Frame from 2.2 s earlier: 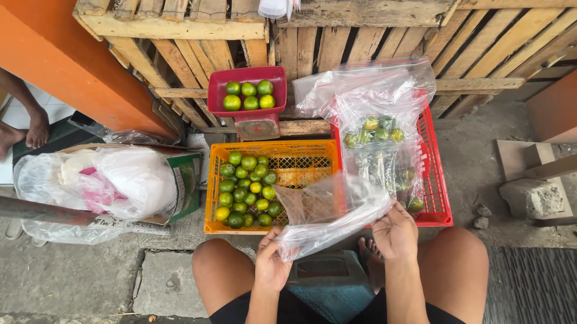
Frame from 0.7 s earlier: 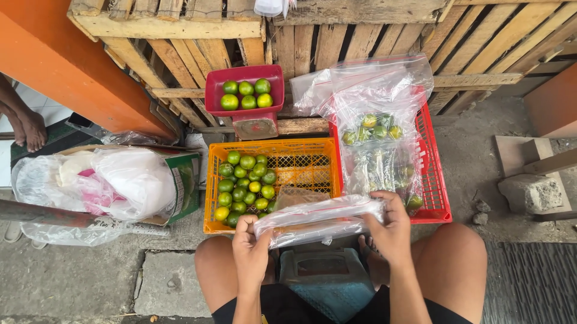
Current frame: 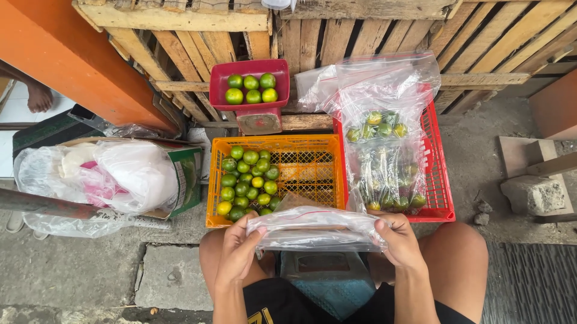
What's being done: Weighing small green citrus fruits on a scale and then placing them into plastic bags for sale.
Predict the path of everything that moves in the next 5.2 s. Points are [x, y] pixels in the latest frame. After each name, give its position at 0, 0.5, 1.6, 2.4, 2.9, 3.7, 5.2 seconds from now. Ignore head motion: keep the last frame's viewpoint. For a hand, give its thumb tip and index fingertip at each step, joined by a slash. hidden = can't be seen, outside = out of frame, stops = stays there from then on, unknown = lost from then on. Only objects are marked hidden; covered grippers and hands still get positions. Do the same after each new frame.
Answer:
clear plastic zip bag: [316, 226] [321, 225] [299, 221] [301, 224] [324, 219] [308, 188] [306, 184]
yellow-green citrus fruit: [270, 95] [270, 95] [270, 95] [270, 95] [270, 95] [270, 95] [261, 86]
left hand: [264, 228]/[264, 226] [284, 236]/[270, 217] [254, 235]/[255, 215] [286, 240]/[287, 231] [298, 229]/[300, 231] [304, 222]/[300, 213] [291, 197]/[294, 187]
right hand: [379, 221]/[377, 243] [385, 229]/[374, 209] [330, 238]/[341, 221] [328, 232]/[330, 230] [318, 226]/[312, 218] [320, 196]/[319, 176] [260, 96]/[280, 87]

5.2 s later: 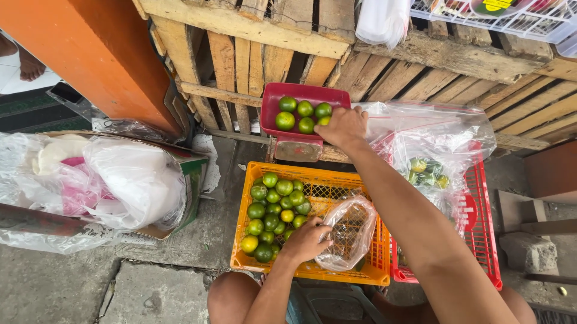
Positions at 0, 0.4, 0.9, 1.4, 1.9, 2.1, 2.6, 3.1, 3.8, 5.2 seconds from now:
yellow-green citrus fruit: [325, 122] [349, 211] [357, 210] [361, 206] [345, 253] stops
green citrus fruit: [323, 111] [323, 111] [323, 111] [323, 111] [323, 120] [319, 119] [353, 141] [334, 240] [332, 245] [332, 245]
green citrus fruit: [306, 109] [306, 109] [306, 109] [306, 109] [306, 109] [306, 109] [306, 109] [306, 109] [306, 109] [348, 241]
right hand: [315, 130]/[335, 123] [344, 219]/[344, 201] [352, 218]/[354, 214] [344, 223]/[340, 211] [321, 127]/[325, 107] [318, 125]/[318, 112] [340, 142]/[355, 129] [346, 244]/[339, 230] [335, 150]/[337, 141] [349, 252]/[345, 233]

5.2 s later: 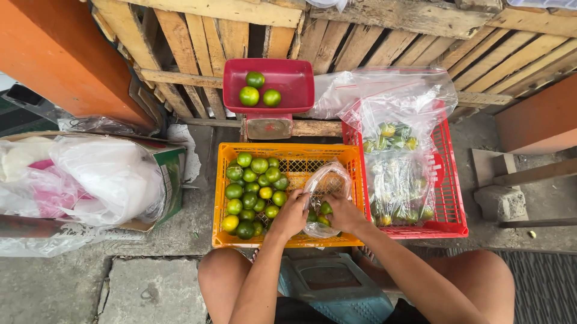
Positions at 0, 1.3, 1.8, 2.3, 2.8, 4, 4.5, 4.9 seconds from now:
green citrus fruit: [271, 97] [267, 98] [323, 185] [319, 208] [311, 200] stops
yellow-green citrus fruit: [249, 96] [249, 96] [249, 96] [249, 96] [249, 96] [330, 172] [317, 188] [321, 191]
right hand: [328, 218]/[322, 201] [260, 104]/[274, 90] [319, 196]/[325, 177] [321, 200]/[315, 201] [288, 110]/[283, 103] [334, 173]/[331, 163] [324, 205]/[318, 188] [304, 122]/[302, 113]

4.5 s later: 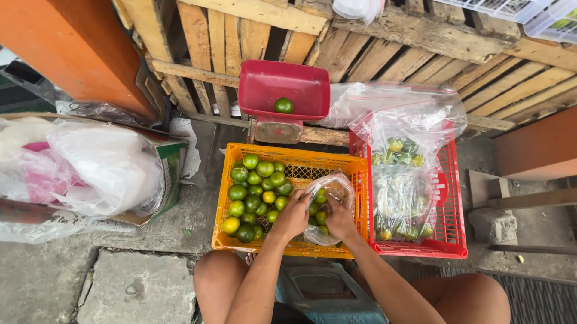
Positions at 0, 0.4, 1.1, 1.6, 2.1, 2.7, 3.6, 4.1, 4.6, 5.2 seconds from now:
clear plastic zip bag: [328, 207] [329, 210] [326, 209] [327, 208] [328, 209] [329, 211] [332, 233] [338, 235] [333, 236] [346, 245]
dark green citrus fruit: [283, 106] [283, 106] [283, 94] [336, 197] [333, 210] [337, 211] hidden hidden hidden hidden
left hand: [307, 213]/[310, 197] [307, 211]/[310, 196] [304, 212]/[308, 194] [307, 213]/[310, 197] [307, 212]/[310, 196] [316, 224]/[296, 202] [288, 231]/[289, 222] [306, 247]/[302, 239] [281, 244]/[277, 246] [311, 259]/[310, 254]
right hand: [327, 213]/[322, 196] [318, 129]/[317, 120] [277, 91]/[281, 82] [342, 187]/[338, 188] [332, 221]/[333, 207] [337, 195]/[336, 167] [373, 230]/[376, 231] [380, 240]/[371, 232] [383, 231]/[380, 224] [386, 239]/[383, 239]

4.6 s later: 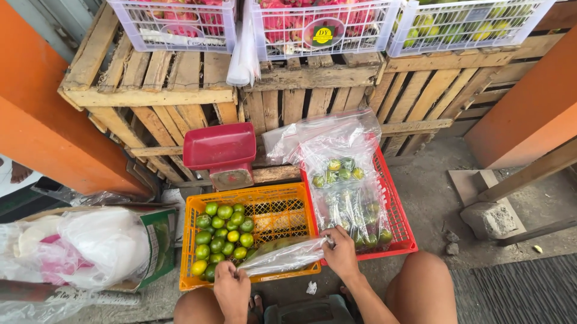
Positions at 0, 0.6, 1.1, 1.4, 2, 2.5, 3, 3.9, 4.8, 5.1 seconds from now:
clear plastic zip bag: [281, 256] [288, 260] [288, 264] [291, 261] [282, 262] [287, 268] [287, 262] [274, 258] [275, 247] [273, 252]
left hand: [238, 274]/[232, 275] [257, 279]/[258, 275] [244, 280]/[243, 275] [262, 290]/[259, 287] [230, 285]/[227, 289] [246, 285]/[239, 294] [250, 288]/[247, 285] [221, 267]/[213, 265] [215, 264]/[218, 266] [215, 270]/[217, 261]
right hand: [327, 242]/[321, 235] [323, 247]/[321, 247] [332, 248]/[326, 239] [321, 258]/[315, 252] [334, 248]/[330, 236] [326, 256]/[327, 252] [327, 250]/[324, 247] [328, 233]/[327, 222] [326, 229]/[317, 219] [323, 241]/[313, 232]

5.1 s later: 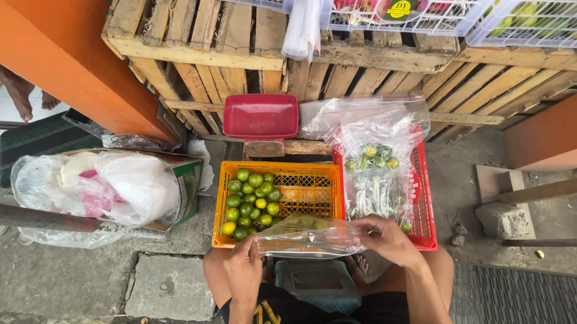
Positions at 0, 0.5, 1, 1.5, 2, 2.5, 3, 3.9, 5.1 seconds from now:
clear plastic zip bag: [308, 237] [319, 238] [320, 238] [315, 238] [314, 234] [317, 232] [318, 232] [324, 234] [308, 214]
left hand: [253, 243]/[254, 234] [267, 246]/[266, 248] [274, 232]/[272, 229] [257, 255]/[264, 248] [261, 241]/[261, 241] [255, 246]/[259, 243] [254, 240]/[260, 236] [266, 243]/[273, 239] [265, 223]/[271, 223]
right hand: [359, 237]/[349, 225] [362, 229]/[360, 221] [369, 239]/[369, 239] [370, 230]/[369, 227] [361, 244]/[358, 230] [380, 227]/[378, 212] [381, 233]/[379, 226] [389, 231]/[378, 219] [340, 217]/[339, 218]

